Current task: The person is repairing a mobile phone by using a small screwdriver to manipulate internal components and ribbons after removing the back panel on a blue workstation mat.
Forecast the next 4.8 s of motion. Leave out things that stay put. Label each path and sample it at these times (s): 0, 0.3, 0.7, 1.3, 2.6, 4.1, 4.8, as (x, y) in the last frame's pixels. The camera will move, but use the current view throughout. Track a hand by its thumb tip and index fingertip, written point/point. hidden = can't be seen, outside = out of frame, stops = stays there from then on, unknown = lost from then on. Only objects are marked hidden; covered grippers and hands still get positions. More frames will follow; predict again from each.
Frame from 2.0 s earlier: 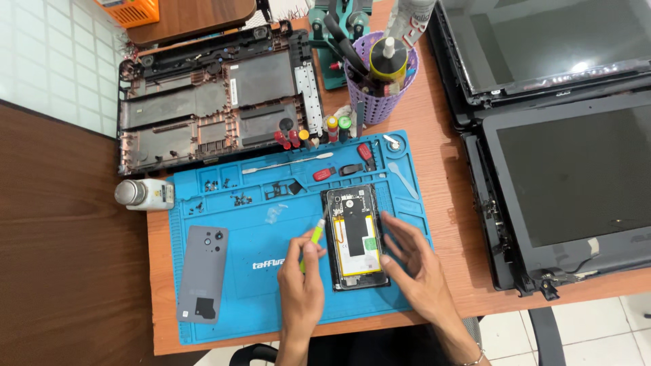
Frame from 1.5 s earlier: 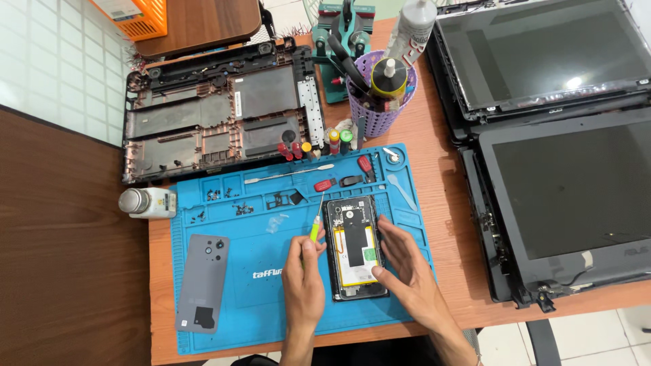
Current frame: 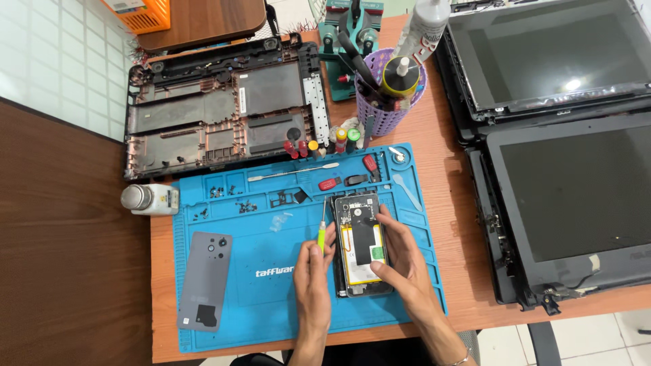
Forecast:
green-handled screwdriver: (321, 235) (325, 221) (321, 225) (327, 244) (264, 293) (335, 271) (341, 273)
opened smartphone with exposed battery: (361, 244) (365, 232) (362, 228) (361, 231) (354, 229) stops
flat black printed box: (338, 250) (340, 236) (336, 230) (334, 228) (328, 227) stops
left hand: (312, 246)/(332, 252) (314, 234)/(333, 240) (309, 236)/(328, 241) (318, 253)/(333, 258) (252, 301)/(252, 293) (332, 279)/(322, 278) (336, 282)/(326, 283)
right hand: (371, 266)/(378, 217) (374, 255)/(380, 207) (387, 258)/(391, 211) (384, 274)/(386, 231) (307, 290)/(304, 266) (364, 288)/(365, 258) (369, 286)/(369, 274)

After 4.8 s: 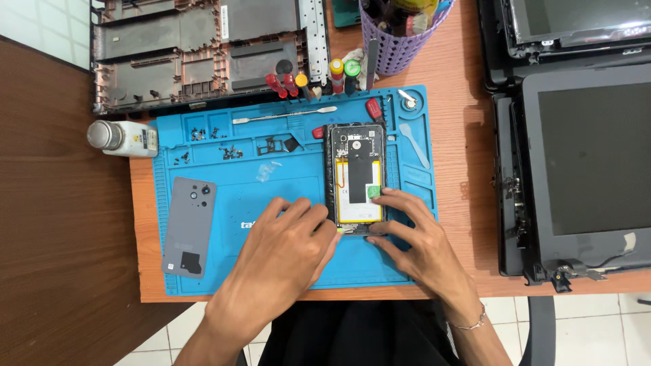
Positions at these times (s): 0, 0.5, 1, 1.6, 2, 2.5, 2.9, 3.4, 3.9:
green-handled screwdriver: (341, 231) (344, 234) (347, 243) (346, 246) hidden hidden hidden hidden hidden
left hand: (334, 240)/(323, 239) (338, 246)/(328, 241) (337, 260)/(342, 244) (335, 263)/(333, 246) (334, 255)/(330, 246) (345, 259)/(331, 248) (342, 261)/(337, 251) stops

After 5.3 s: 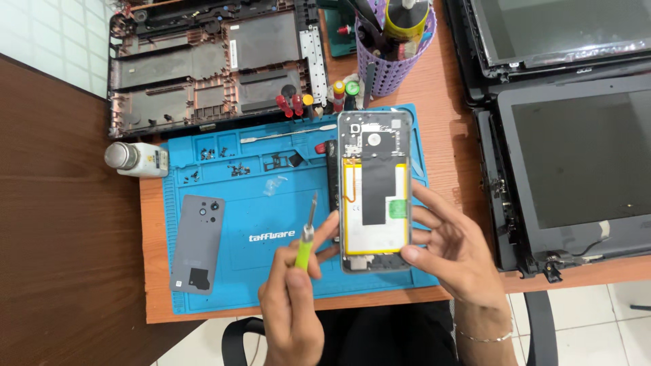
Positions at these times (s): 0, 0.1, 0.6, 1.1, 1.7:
green-handled screwdriver: (305, 247) (306, 262) (306, 285) (311, 286) (310, 239)
opened smartphone with exposed battery: (374, 191) (381, 190) (398, 195) (398, 199) (376, 189)
left hand: (290, 263)/(318, 269) (290, 278)/(317, 281) (286, 301)/(317, 300) (289, 301)/(322, 300) (295, 255)/(329, 237)
right hand: (406, 253)/(407, 185) (414, 258)/(415, 185) (432, 268)/(438, 187) (439, 266)/(439, 186) (405, 250)/(409, 183)

